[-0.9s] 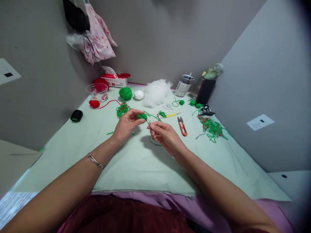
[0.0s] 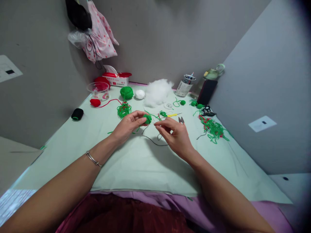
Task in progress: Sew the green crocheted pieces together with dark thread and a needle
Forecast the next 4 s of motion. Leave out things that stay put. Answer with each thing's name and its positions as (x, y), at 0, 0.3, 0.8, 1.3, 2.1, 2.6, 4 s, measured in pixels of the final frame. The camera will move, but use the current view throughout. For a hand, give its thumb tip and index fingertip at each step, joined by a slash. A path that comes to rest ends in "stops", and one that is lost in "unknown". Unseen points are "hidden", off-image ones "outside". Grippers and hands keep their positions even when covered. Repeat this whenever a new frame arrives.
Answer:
small green crocheted ball: (147, 119) (148, 120) (150, 122) (149, 120) (150, 125) (145, 120) (149, 123)
sewing needle with dark thread: (154, 124) (153, 124) (153, 126) (156, 122) (180, 116) (197, 105) (158, 123)
left hand: (149, 118)/(149, 116) (149, 119)/(150, 117) (150, 120)/(151, 119) (151, 124)/(152, 117) (152, 128)/(155, 123) (148, 120)/(151, 118) (151, 124)/(155, 120)
right hand: (158, 127)/(154, 127) (157, 127)/(153, 129) (155, 127)/(154, 129) (155, 127)/(156, 125) (182, 106)/(184, 109) (207, 97)/(195, 99) (163, 125)/(159, 126)

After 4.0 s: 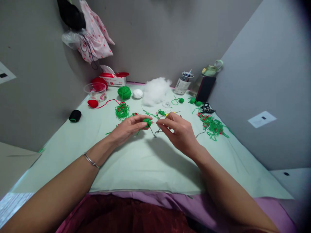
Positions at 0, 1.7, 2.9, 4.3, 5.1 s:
small green crocheted ball: (147, 122) (148, 126) (144, 121) (148, 121) (142, 113)
sewing needle with dark thread: (155, 122) (153, 128) (199, 108) (148, 131) (142, 148)
left hand: (148, 123)/(152, 119) (152, 131)/(152, 123) (146, 119)/(148, 117) (150, 128)/(152, 118) (144, 115)/(144, 109)
right hand: (160, 124)/(156, 125) (155, 127)/(153, 128) (205, 100)/(205, 100) (149, 132)/(150, 134) (150, 148)/(141, 150)

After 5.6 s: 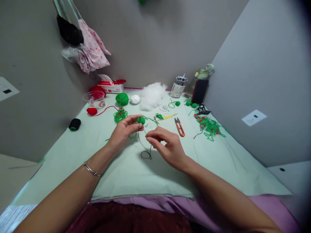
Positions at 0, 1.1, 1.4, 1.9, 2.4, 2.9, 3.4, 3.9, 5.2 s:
small green crocheted ball: (141, 120) (144, 124) (145, 128) (149, 135) (148, 131) (144, 126) (143, 126) (145, 130) (144, 127)
sewing needle with dark thread: (145, 133) (147, 130) (151, 129) (188, 109) (211, 103) (153, 129) (152, 130) (149, 131) (149, 133)
left hand: (142, 124)/(142, 116) (147, 128)/(146, 121) (149, 132)/(149, 125) (151, 140)/(153, 133) (149, 137)/(154, 128) (145, 127)/(146, 123) (145, 127)/(144, 122) (149, 133)/(150, 128) (147, 131)/(146, 124)
right hand: (148, 139)/(146, 140) (146, 133)/(149, 133) (150, 128)/(151, 130) (186, 100)/(183, 107) (222, 90)/(196, 104) (152, 129)/(155, 129) (152, 126)/(155, 129) (150, 131)/(151, 135) (151, 135)/(149, 137)

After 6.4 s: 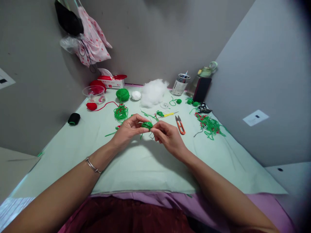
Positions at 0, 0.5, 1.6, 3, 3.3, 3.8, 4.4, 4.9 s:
small green crocheted ball: (147, 126) (147, 126) (148, 128) (148, 130) (147, 131) (148, 128) (147, 131) (148, 133)
sewing needle with dark thread: (151, 129) (153, 127) (216, 96) (153, 131) (152, 131) (155, 127) (150, 131) (149, 140)
left hand: (149, 129)/(146, 123) (151, 129)/(150, 123) (148, 130)/(151, 128) (150, 136)/(149, 128) (150, 137)/(149, 129) (151, 134)/(151, 126) (152, 135)/(152, 131) (150, 136)/(149, 135)
right hand: (151, 129)/(154, 134) (152, 128)/(155, 128) (233, 84)/(219, 88) (156, 131)/(154, 132) (154, 132)/(153, 134) (157, 129)/(154, 128) (153, 130)/(152, 132) (165, 133)/(154, 136)

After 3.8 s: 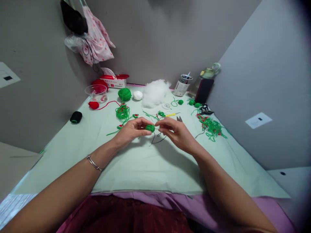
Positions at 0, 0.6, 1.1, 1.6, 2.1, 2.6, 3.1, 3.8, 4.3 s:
small green crocheted ball: (150, 128) (148, 131) (150, 133) (145, 122) (148, 123) (145, 123) (142, 116) (145, 120) (146, 120)
sewing needle with dark thread: (156, 127) (151, 131) (151, 140) (200, 114) (159, 119) (153, 124) (146, 135) (150, 128) (149, 128)
left hand: (152, 134)/(152, 126) (154, 135)/(153, 131) (151, 136)/(151, 135) (149, 126)/(150, 119) (151, 128)/(152, 118) (149, 129)/(147, 120) (145, 120)/(141, 112) (147, 123)/(143, 118) (148, 124)/(142, 119)
right hand: (159, 129)/(155, 128) (154, 130)/(153, 132) (168, 133)/(157, 136) (217, 109)/(196, 106) (162, 118)/(162, 122) (156, 123)/(156, 128) (148, 136)/(148, 139) (151, 130)/(150, 132) (150, 129)/(149, 132)

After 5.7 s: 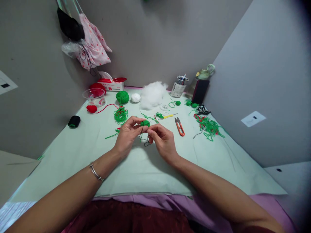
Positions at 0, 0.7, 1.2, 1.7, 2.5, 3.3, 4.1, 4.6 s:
small green crocheted ball: (145, 124) (145, 125) (151, 135) (153, 140) (147, 126) stops
sewing needle with dark thread: (148, 129) (150, 125) (168, 115) (162, 121) (152, 130) (151, 131) (149, 130) (152, 126)
left hand: (148, 127)/(143, 123) (149, 129)/(148, 123) (155, 140)/(153, 133) (154, 145)/(155, 140) (148, 128)/(149, 123) (148, 130)/(146, 122) (149, 129)/(144, 123) (150, 131)/(146, 126)
right hand: (147, 130)/(148, 133) (150, 125)/(150, 125) (166, 113)/(168, 116) unknown

